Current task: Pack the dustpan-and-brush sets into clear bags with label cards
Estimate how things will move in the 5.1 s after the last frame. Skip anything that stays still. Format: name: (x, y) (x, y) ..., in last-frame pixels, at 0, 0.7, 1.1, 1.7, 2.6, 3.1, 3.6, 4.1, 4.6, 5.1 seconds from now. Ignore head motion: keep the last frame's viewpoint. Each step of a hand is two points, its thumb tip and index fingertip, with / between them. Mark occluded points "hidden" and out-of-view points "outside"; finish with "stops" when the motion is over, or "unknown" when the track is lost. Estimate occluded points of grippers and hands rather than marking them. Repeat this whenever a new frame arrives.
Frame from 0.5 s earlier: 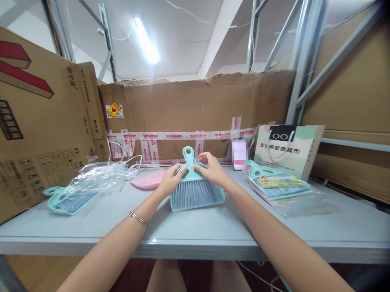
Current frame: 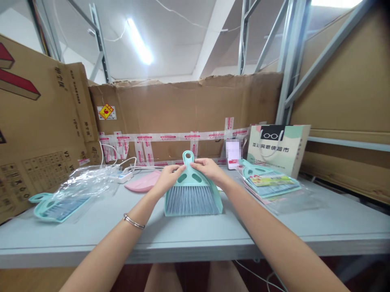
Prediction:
teal dustpan-and-brush set: (192, 190) (192, 189) (192, 189) (191, 185) (176, 162) (180, 173) (185, 176) (190, 175) (183, 162) (186, 160)
yellow-green label card: hidden hidden hidden (221, 188) (210, 183) (201, 154) (199, 166) (191, 183) (189, 162) (190, 160)
left hand: (188, 167)/(188, 173) (192, 164)/(189, 164) (192, 164)/(190, 165) (190, 170)/(190, 172) (166, 152)/(166, 156) (173, 159)/(172, 163) (181, 162)/(180, 165) (187, 164)/(188, 169) (182, 165)/(181, 159) (185, 163)/(181, 156)
right hand: (188, 165)/(188, 167) (187, 166)/(187, 168) (187, 165)/(187, 168) (190, 172)/(186, 160) (214, 186)/(215, 182) (210, 152)/(204, 151) (197, 159)/(198, 152) (189, 177)/(190, 177) (192, 161)/(204, 149) (192, 161)/(193, 156)

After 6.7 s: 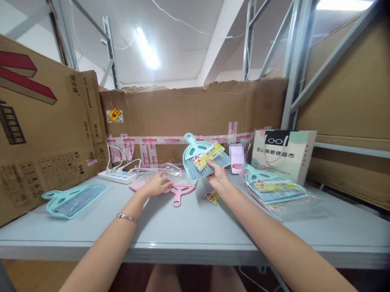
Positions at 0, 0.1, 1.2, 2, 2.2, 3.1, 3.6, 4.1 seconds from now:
teal dustpan-and-brush set: (204, 157) (203, 158) (191, 170) (192, 161) (190, 163) (182, 163) (185, 167) (186, 164)
yellow-green label card: (208, 156) (209, 156) (196, 164) (199, 161) (195, 163) (186, 165) (189, 169) (188, 168)
clear plastic bag: (160, 174) (165, 175) (173, 159) (176, 153) (173, 154) (171, 161) (183, 178) (184, 180)
left hand: (173, 184)/(171, 186) (173, 184)/(171, 182) (175, 173)/(181, 166) (158, 159)/(151, 155) (171, 162)/(175, 163) (177, 173)/(177, 171) (178, 171)/(179, 174) (178, 173)/(174, 178)
right hand: (206, 161)/(210, 156) (205, 161)/(209, 156) (194, 169)/(195, 165) (196, 165)/(199, 161) (193, 166)/(197, 162) (198, 165)/(202, 170) (195, 172)/(197, 168) (197, 172)/(198, 168)

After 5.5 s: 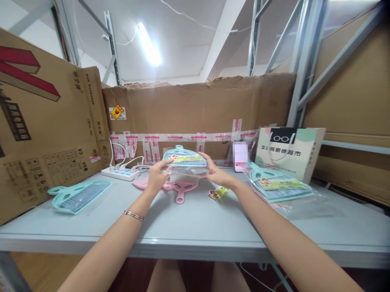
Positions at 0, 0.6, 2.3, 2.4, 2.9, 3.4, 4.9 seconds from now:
teal dustpan-and-brush set: (185, 159) (188, 151) hidden (275, 180) (279, 179) stops
yellow-green label card: (186, 159) (190, 160) hidden (280, 183) stops
clear plastic bag: (185, 172) (180, 176) (180, 176) (180, 176) (180, 176) (181, 171) (185, 138)
pink dustpan: (146, 182) (146, 182) (146, 182) (146, 182) (146, 182) (148, 181) (178, 162)
left hand: (171, 167)/(173, 161) (176, 169)/(169, 153) (165, 163)/(168, 166) (163, 165)/(167, 166) (166, 187)/(172, 185) (173, 189)/(179, 180) unknown
right hand: (201, 176)/(199, 154) (201, 166)/(205, 149) unknown

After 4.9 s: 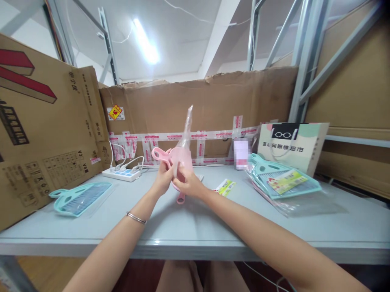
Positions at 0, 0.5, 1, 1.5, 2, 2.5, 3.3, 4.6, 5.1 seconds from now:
clear plastic bag: (186, 138) (202, 144) (206, 150) (208, 151) hidden hidden (202, 155) (201, 149) (203, 148)
pink dustpan: (179, 162) (176, 167) (194, 151) (198, 150) (205, 149) (187, 173) (198, 177) (198, 173) (197, 172)
pink brush with white bristles: (183, 192) (183, 192) (183, 192) (183, 187) (159, 182) (170, 181) (197, 180) (199, 177) (198, 175)
right hand: (173, 178)/(167, 165) (192, 157)/(191, 157) (207, 147)/(208, 155) (212, 146)/(213, 154) (221, 148)/(218, 152) (198, 169)/(194, 174) (191, 170)/(186, 171) (197, 159)/(193, 158) (198, 159)/(194, 157)

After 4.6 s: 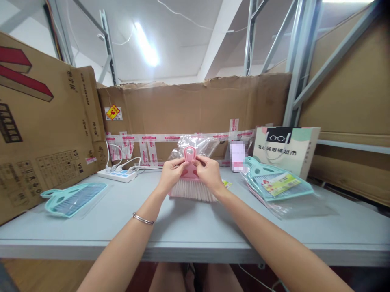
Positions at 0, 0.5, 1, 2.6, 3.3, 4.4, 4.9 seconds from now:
yellow-green label card: (225, 184) (225, 184) (225, 184) (206, 187) (197, 173) (193, 172) (190, 172)
clear plastic bag: (196, 150) (198, 149) (214, 159) hidden hidden hidden hidden
pink dustpan: (193, 174) (192, 173) (193, 173) hidden (197, 163) (193, 165) (191, 163)
pink brush with white bristles: (191, 177) (191, 175) (191, 173) hidden (196, 162) (193, 163) (191, 162)
left hand: (191, 163)/(193, 161) (191, 168)/(190, 163) (184, 162)/(184, 161) (189, 185)/(194, 186) (182, 165)/(180, 159) (175, 165)/(174, 159) (176, 157)/(182, 163)
right hand: (192, 160)/(188, 159) (193, 160)/(190, 158) (201, 163)/(197, 168) unknown

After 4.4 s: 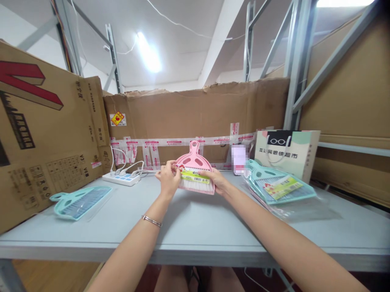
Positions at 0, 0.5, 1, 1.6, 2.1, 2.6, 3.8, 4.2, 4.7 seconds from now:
yellow-green label card: (195, 176) (191, 176) (199, 195) (227, 159) (213, 169) (198, 168) (227, 149) (225, 151) (217, 153)
clear plastic bag: hidden hidden (209, 164) (195, 180) (204, 191) (204, 191) (212, 191) (189, 183) (195, 182)
pink dustpan: (195, 169) (192, 167) (192, 181) (217, 152) (210, 152) (201, 160) (226, 147) (224, 149) (217, 153)
pink brush with white bristles: (194, 166) (192, 166) (192, 179) (219, 150) (209, 150) (200, 158) (224, 145) (222, 147) (214, 151)
left hand: (177, 168)/(176, 163) (178, 161)/(184, 167) (189, 185)/(192, 178) (181, 183)/(179, 167) (189, 173)/(188, 166) (187, 166)/(184, 165) (196, 191)/(205, 184) (166, 173)/(175, 164) (183, 186)/(188, 177)
right hand: (198, 172)/(196, 168) (199, 174)/(195, 167) (202, 184)/(194, 175) (226, 154)/(226, 151) (214, 159)/(216, 156) (203, 163)/(202, 156) (226, 153)/(231, 149) (224, 155)/(229, 150) (218, 158)/(222, 153)

